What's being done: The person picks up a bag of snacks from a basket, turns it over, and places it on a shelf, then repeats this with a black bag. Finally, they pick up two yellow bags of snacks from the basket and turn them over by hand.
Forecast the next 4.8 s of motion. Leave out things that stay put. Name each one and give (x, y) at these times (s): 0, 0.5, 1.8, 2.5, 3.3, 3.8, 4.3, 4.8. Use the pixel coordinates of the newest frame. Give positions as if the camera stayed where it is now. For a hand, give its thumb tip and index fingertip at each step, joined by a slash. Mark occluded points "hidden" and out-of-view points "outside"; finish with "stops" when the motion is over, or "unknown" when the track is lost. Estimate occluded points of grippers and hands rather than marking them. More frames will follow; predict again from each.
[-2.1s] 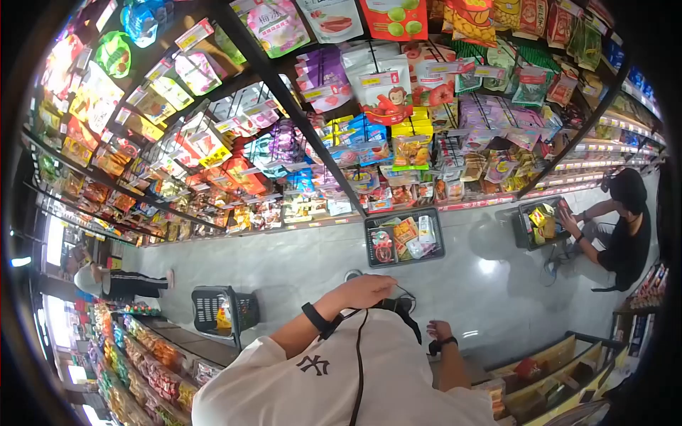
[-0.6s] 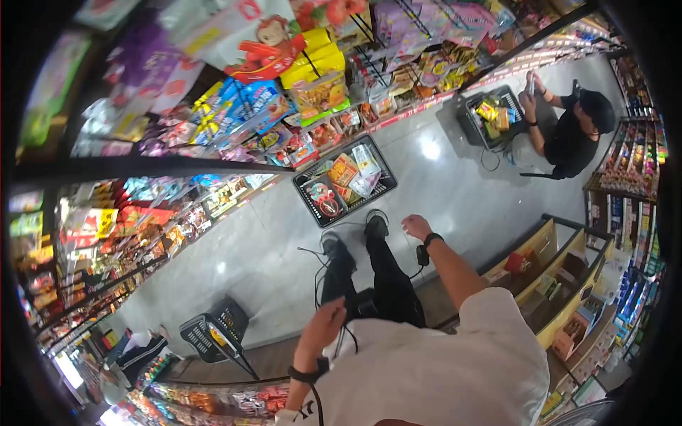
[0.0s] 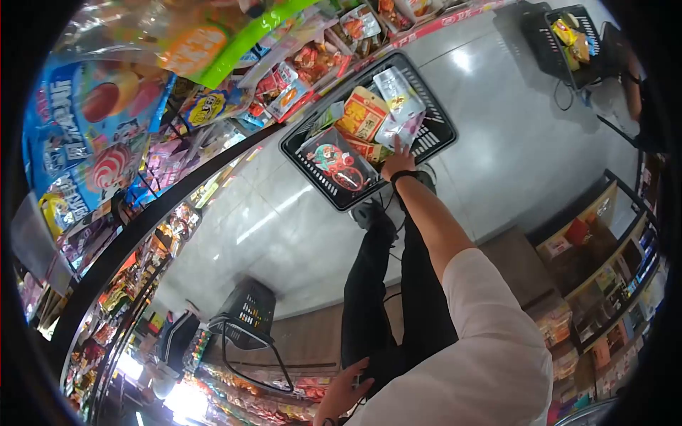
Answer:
white and purple snack pouch: (397, 130) (443, 168) hidden outside outside outside outside outside
left hand: (374, 381)/(365, 360) outside/(339, 413) unknown
right hand: (388, 167)/(392, 157) (451, 182)/(455, 184) unknown

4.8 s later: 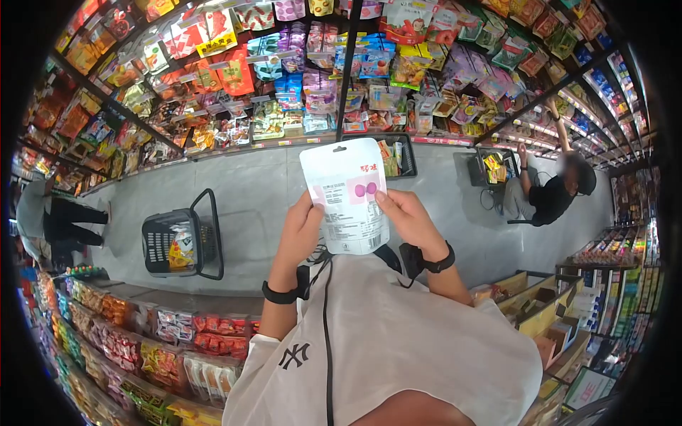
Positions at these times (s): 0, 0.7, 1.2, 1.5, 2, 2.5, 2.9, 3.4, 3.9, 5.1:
white and purple snack pouch: (347, 196) (344, 112) (365, 31) (362, 13) outside outside outside outside outside outside
left hand: (318, 204)/(326, 189) (316, 147)/(321, 140) (334, 74)/(335, 74) (345, 62)/(343, 55) (305, 39)/(295, 20) (273, 29)/(273, 15) (270, 23)/(271, 10) (267, 21)/(267, 3) (264, 22)/(266, 9) (296, 52)/(305, 47)
right hand: (376, 195)/(378, 209) (365, 137)/(366, 154) (368, 73)/(374, 62) (351, 73)/(358, 44) (316, 32)/(311, 35) (292, 30)/(291, 31) (290, 21)/(290, 21) (285, 18)/(287, 18) (285, 16)/(286, 16) (373, 67)/(370, 68)

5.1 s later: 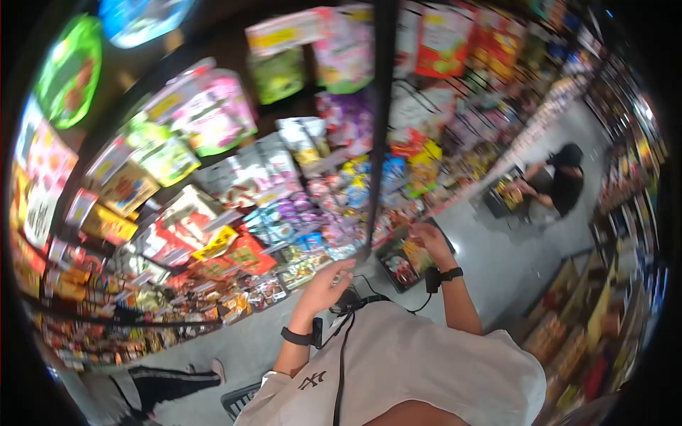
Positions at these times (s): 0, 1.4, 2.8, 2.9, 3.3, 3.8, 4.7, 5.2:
white and yellow snack pouch: (427, 235) (427, 235) (427, 235) (427, 235) (427, 235) (426, 234) (469, 211) (493, 291)
left hand: (350, 277)/(353, 261) (506, 250)/(508, 245) (525, 209)/(523, 201) (515, 214)/(514, 204) (469, 251)/(466, 247) (448, 279)/(445, 279) (494, 244)/(480, 239) (521, 283)/(498, 293)
right hand: (417, 228)/(412, 226) (548, 251)/(543, 250) (528, 186)/(522, 187) (520, 189)/(514, 190) (467, 223)/(465, 224) (432, 249)/(431, 245) (495, 195)/(488, 193) (530, 267)/(522, 274)

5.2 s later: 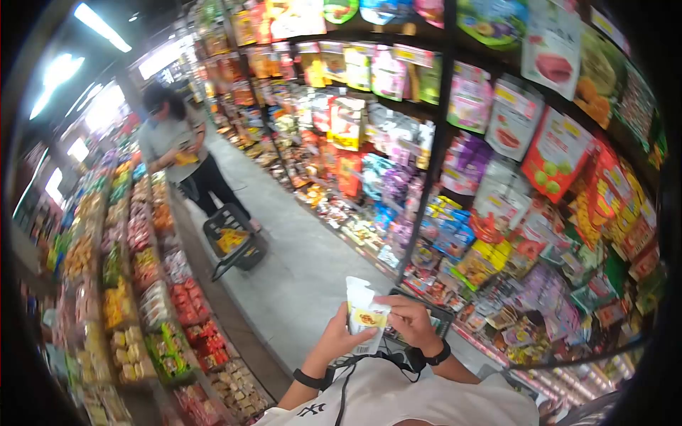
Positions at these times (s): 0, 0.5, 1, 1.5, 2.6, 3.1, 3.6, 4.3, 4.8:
white and yellow snack pouch: (365, 314) (289, 337) (328, 338) (356, 336) (270, 340) (267, 307) (312, 242) (319, 210) (298, 200)
left hand: (375, 330)/(361, 307) (296, 351)/(283, 332) (329, 359)/(314, 337) (362, 354)/(342, 337) (278, 374)/(270, 355) (277, 340)/(270, 325) (315, 276)/(309, 261) (309, 231)/(312, 222) (287, 219)/(292, 202)
right hand: (390, 319)/(381, 313) (296, 359)/(294, 337) (341, 353)/(334, 338) (370, 350)/(362, 333) (275, 353)/(274, 340) (274, 319)/(274, 306) (318, 251)/(318, 243) (318, 213)/(325, 211) (288, 210)/(322, 197)

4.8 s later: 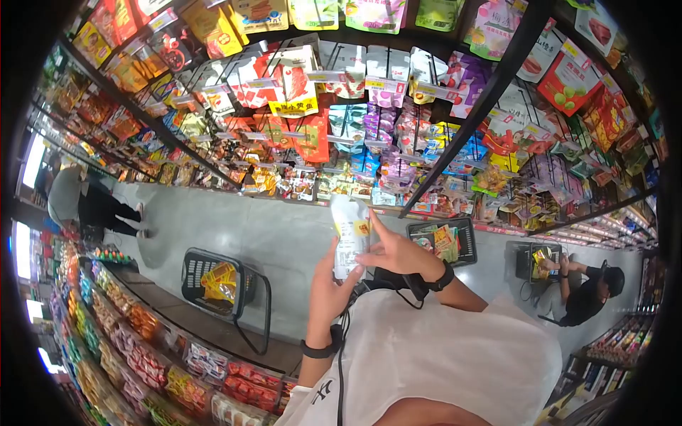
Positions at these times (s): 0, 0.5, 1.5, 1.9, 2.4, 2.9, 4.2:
white and yellow snack pouch: (351, 234) (378, 165) (427, 134) (432, 128) (436, 130) (430, 126) (422, 105)
left hand: (357, 268)/(337, 240) (374, 202)/(374, 170) (338, 149)/(345, 134) (329, 151)/(333, 143) (352, 159)/(356, 150) (368, 162)/(372, 155) (362, 152)/(366, 146)
right hand: (360, 262)/(376, 209) (374, 168)/(374, 141) (439, 128)/(440, 126) (450, 120)/(450, 117) (454, 125)/(455, 116) (442, 117)/(448, 111) (431, 94)/(433, 98)

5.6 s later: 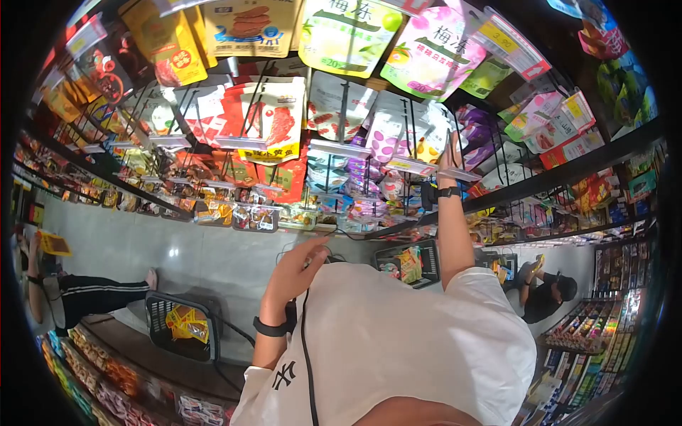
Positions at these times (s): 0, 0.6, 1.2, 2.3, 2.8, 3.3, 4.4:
left hand: (321, 256)/(326, 239) (318, 278)/(324, 266) (420, 334)/(421, 323) (490, 297)/(487, 289) (508, 289)/(506, 278) (517, 306)/(516, 295) (499, 326)/(501, 325)
right hand: (450, 136)/(444, 138) (422, 246)/(416, 250) (409, 360)/(405, 360) (434, 363)/(428, 360) (460, 353)/(454, 353) (488, 332)/(485, 332) (467, 342)/(462, 342)

